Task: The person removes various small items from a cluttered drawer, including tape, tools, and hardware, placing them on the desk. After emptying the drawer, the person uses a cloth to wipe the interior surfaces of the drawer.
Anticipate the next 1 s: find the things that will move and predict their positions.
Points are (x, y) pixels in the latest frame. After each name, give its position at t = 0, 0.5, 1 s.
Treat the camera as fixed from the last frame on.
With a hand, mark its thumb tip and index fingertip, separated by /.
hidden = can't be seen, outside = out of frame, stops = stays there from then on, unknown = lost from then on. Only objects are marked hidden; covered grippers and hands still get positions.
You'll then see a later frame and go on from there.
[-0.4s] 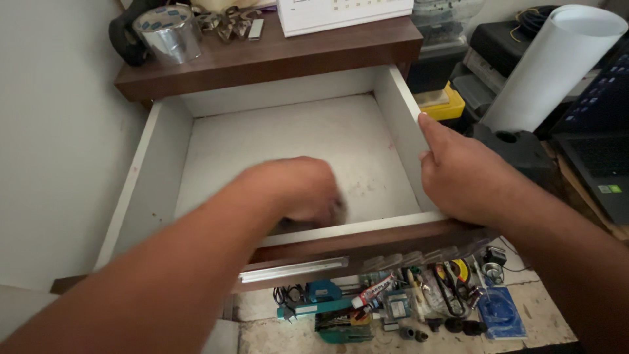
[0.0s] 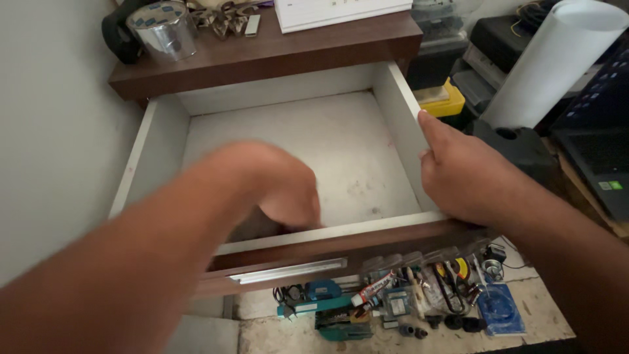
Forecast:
dark gray cloth: (263, 225) (319, 222) (314, 222)
left hand: (312, 224)/(310, 222) (361, 218)/(372, 219) (343, 223)/(337, 211)

